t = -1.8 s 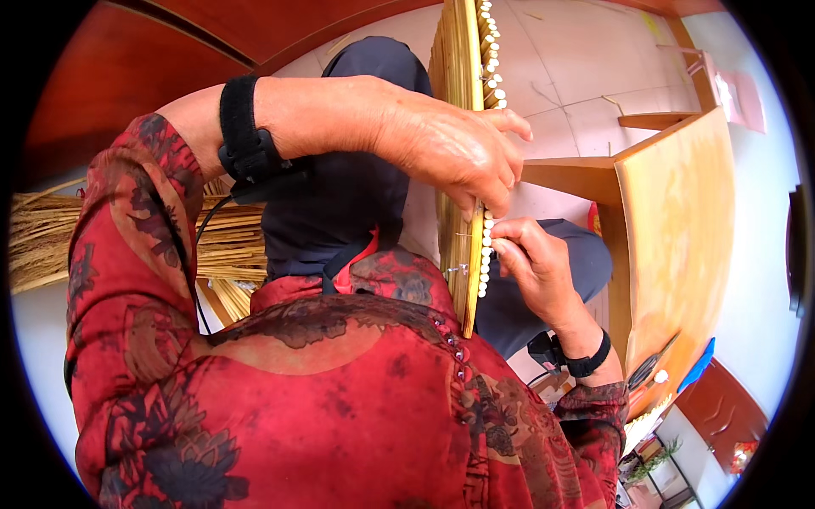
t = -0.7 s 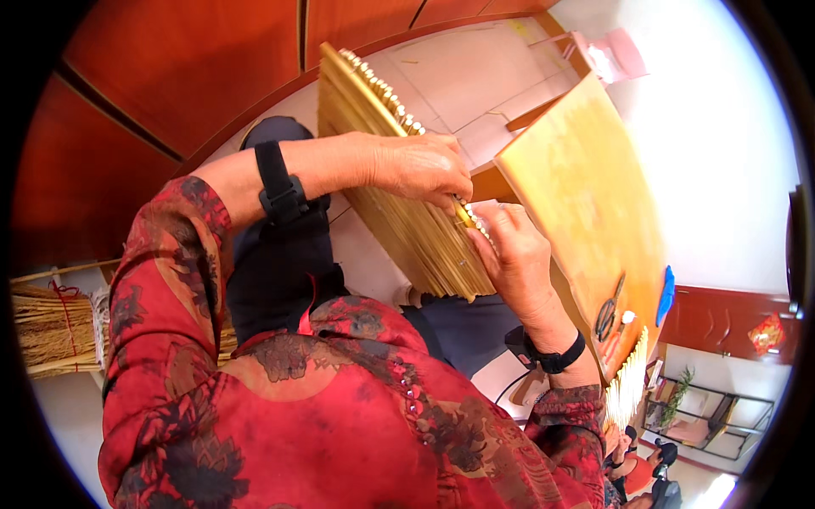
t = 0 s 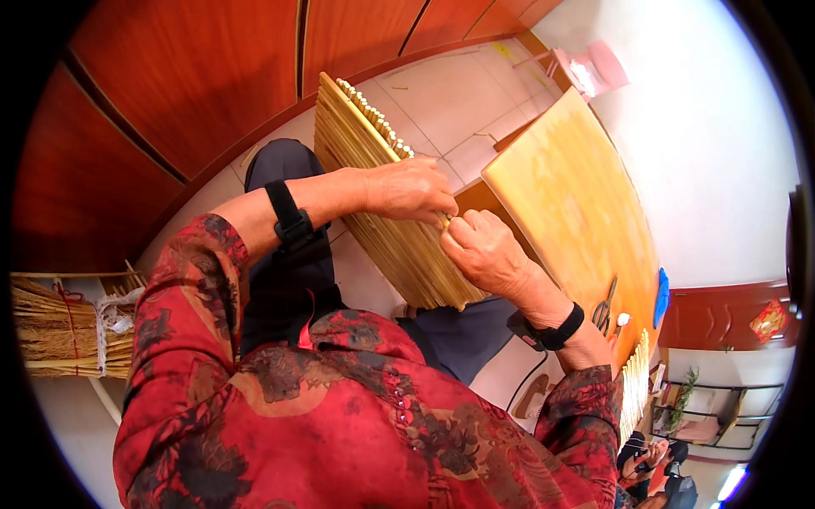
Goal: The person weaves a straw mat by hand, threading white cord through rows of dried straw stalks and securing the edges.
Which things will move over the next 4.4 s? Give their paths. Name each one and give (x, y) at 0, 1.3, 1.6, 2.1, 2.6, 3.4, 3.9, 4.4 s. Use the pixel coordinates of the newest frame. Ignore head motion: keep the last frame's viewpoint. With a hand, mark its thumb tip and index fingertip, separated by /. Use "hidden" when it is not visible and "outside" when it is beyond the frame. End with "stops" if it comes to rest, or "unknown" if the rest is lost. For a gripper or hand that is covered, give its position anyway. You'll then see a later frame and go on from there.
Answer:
woven straw mat: (392, 223) (386, 211) (393, 210) (403, 213) (408, 204) (394, 216) (402, 246) (443, 222)
needle with white cord: hidden (448, 264) (446, 258) (470, 259) (480, 239) (439, 299) (427, 362) (514, 275)
left hand: (433, 225)/(448, 213) (424, 242)/(435, 232) (428, 244)/(443, 230) (443, 238)/(461, 230) (451, 219)/(462, 211) (413, 247)/(421, 236) (395, 290)/(413, 276) (460, 213)/(461, 190)
right hand: (453, 252)/(456, 246) (456, 301)/(456, 292) (435, 258)/(430, 253) (463, 278)/(458, 280) (452, 253)/(445, 261) (453, 336)/(450, 338) (470, 395)/(465, 393) (577, 356)/(577, 351)

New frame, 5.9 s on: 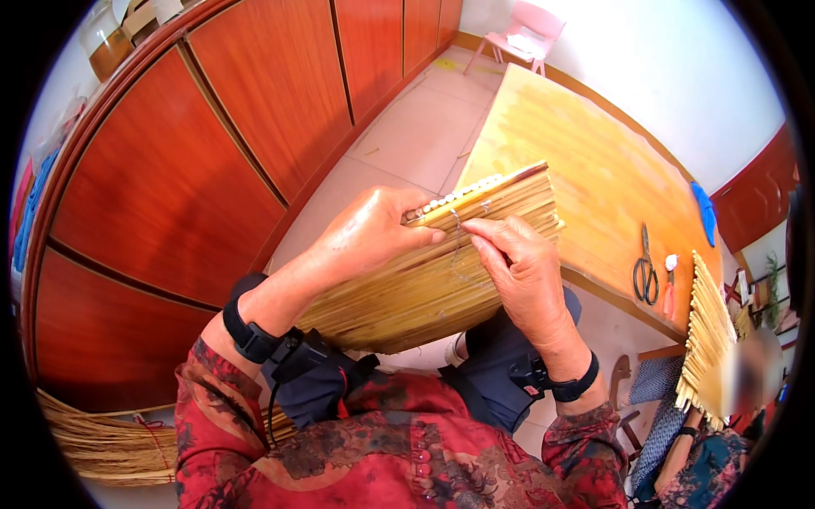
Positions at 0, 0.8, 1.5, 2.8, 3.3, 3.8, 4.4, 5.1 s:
woven straw mat: (414, 274) (419, 278) (412, 300) (452, 321) (462, 320) stops
needle with white cord: (458, 229) (466, 233) (467, 313) (488, 394) (487, 388) (490, 387) (503, 390) (504, 392)
left hand: (440, 236)/(429, 222) (444, 241)/(436, 224) (448, 300)/(435, 288) (451, 373)/(483, 342) (459, 364)/(484, 339) (458, 369)/(488, 339) (463, 372)/(496, 336) (468, 376)/(497, 338)
right hand: (476, 244)/(470, 225) (489, 252)/(478, 232) (485, 312)/(480, 294) (501, 392)/(492, 381) (495, 384)/(488, 369) (495, 378)/(485, 368) (498, 379)/(500, 364) (507, 373)/(500, 367)

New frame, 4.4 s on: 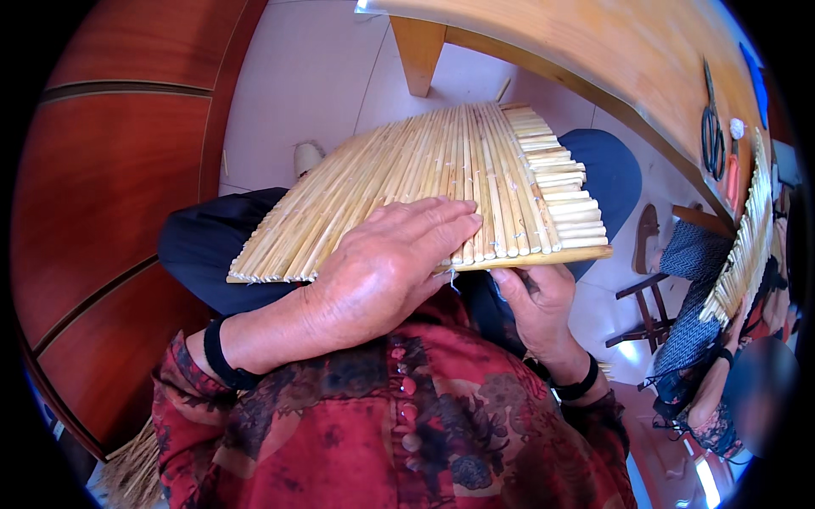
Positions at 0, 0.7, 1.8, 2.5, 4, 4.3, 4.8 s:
woven straw mat: (423, 188) (423, 189) (438, 168) (408, 155) (391, 157) (398, 153) (404, 153)
needle with white cord: (497, 290) (497, 297) (529, 273) (451, 119) (473, 154) (477, 152) (469, 142)
left hand: (432, 274)/(476, 218) (441, 278)/(479, 222) (430, 228)/(478, 180) (413, 129)/(425, 89) (419, 130)/(435, 94) (419, 132)/(434, 98) (415, 136)/(429, 97)
right hand: (489, 272)/(492, 249) (501, 268)/(491, 254) (535, 310)/(528, 308) (476, 158)/(467, 130) (492, 162)/(482, 137) stops

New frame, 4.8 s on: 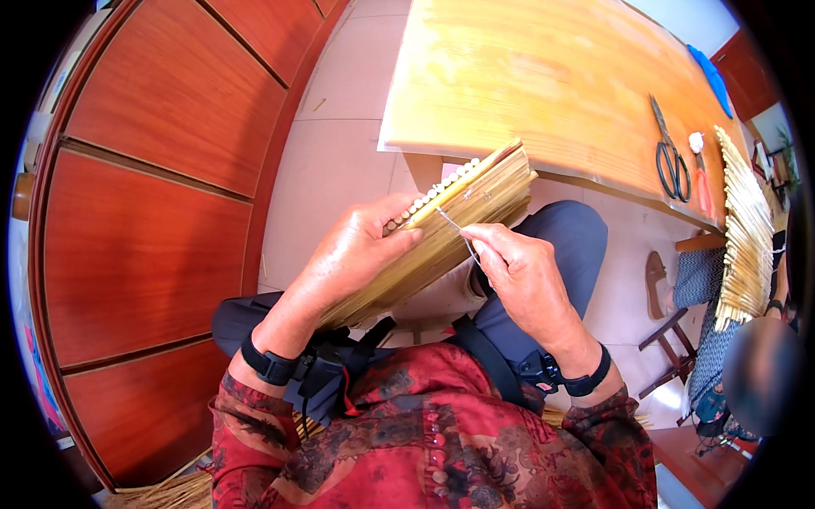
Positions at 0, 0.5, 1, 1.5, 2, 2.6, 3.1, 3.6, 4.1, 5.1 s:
woven straw mat: (418, 248) (430, 277) (451, 285) (453, 282) (459, 283) (454, 275) (433, 249) (433, 239) (430, 238) (417, 248)
needle with white cord: (461, 234) (486, 297) (515, 354) (515, 356) (516, 359) (515, 331) (471, 262) (549, 225) (525, 222) (459, 222)
left hand: (424, 235)/(431, 206) (453, 287)/(461, 247) (464, 347)/(492, 289) (464, 350)/(496, 296) (463, 353)/(497, 300) (461, 319)/(490, 268) (420, 248)/(441, 208) (436, 211)/(430, 194) (427, 215)/(427, 188) (431, 225)/(428, 203)
right hand: (479, 246)/(470, 229) (500, 304)/(494, 282) (524, 354)/(517, 334) (523, 353)/(517, 334) (521, 346)/(514, 336) (529, 371)/(523, 359) (506, 280)/(501, 276) (683, 230)/(671, 218) (639, 224)/(628, 218) (482, 240)/(473, 221)

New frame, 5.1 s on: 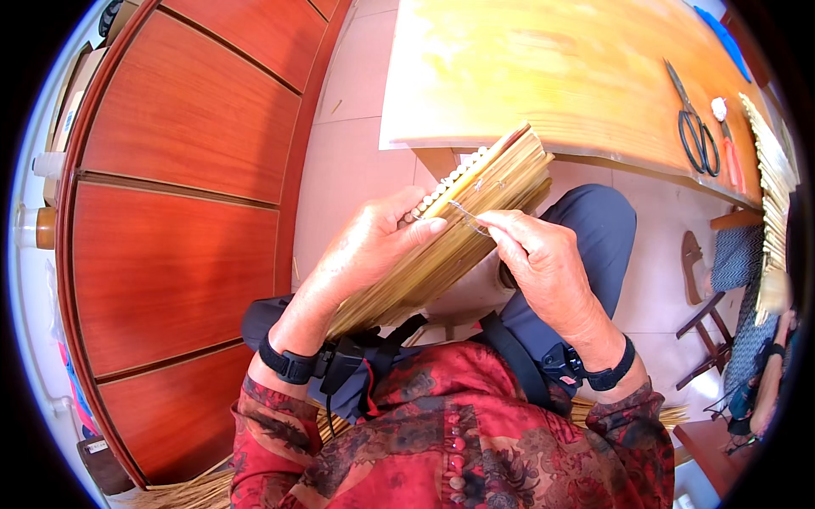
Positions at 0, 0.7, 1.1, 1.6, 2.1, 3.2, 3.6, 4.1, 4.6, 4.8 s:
woven straw mat: (430, 248) (433, 248) (432, 248) (436, 249) (440, 247) (441, 248) (441, 248) (437, 262) (473, 278) (470, 285)
needle with white cord: (471, 219) (472, 222) (475, 221) (482, 224) (481, 226) (480, 226) (479, 226) (491, 246) (540, 308) (550, 325)
left hand: (442, 224)/(441, 200) (450, 223)/(450, 200) (451, 224)/(451, 201) (455, 226)/(453, 206) (456, 224)/(455, 205) (457, 222)/(456, 206) (456, 221)/(455, 206) (471, 246)/(468, 221) (487, 329)/(506, 266) (490, 340)/(513, 276)
right hand: (497, 236)/(486, 216) (501, 237)/(490, 216) (503, 238)/(492, 217) (509, 239)/(499, 220) (512, 247)/(500, 223) unknown

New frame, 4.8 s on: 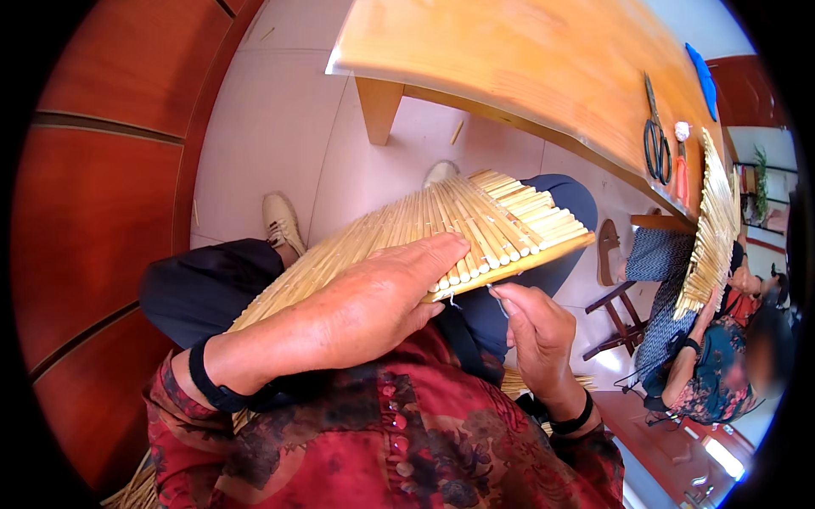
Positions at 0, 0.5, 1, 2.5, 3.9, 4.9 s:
woven straw mat: (410, 244) (408, 239) (411, 241) (403, 249) (285, 236) (273, 245)
needle with white cord: (494, 295) (498, 308) (492, 312) (474, 312) (355, 238) (378, 207)
left hand: (431, 310)/(461, 239) (434, 315)/(469, 250) (431, 317)/(471, 255) (433, 297)/(472, 255) (306, 265)/(336, 245) (300, 268)/(317, 249)
right hand: (507, 304)/(497, 287) (507, 305)/(500, 293) (501, 302)/(493, 296) (505, 260)/(483, 284) (370, 246)/(376, 252) (441, 27)/(424, 46)

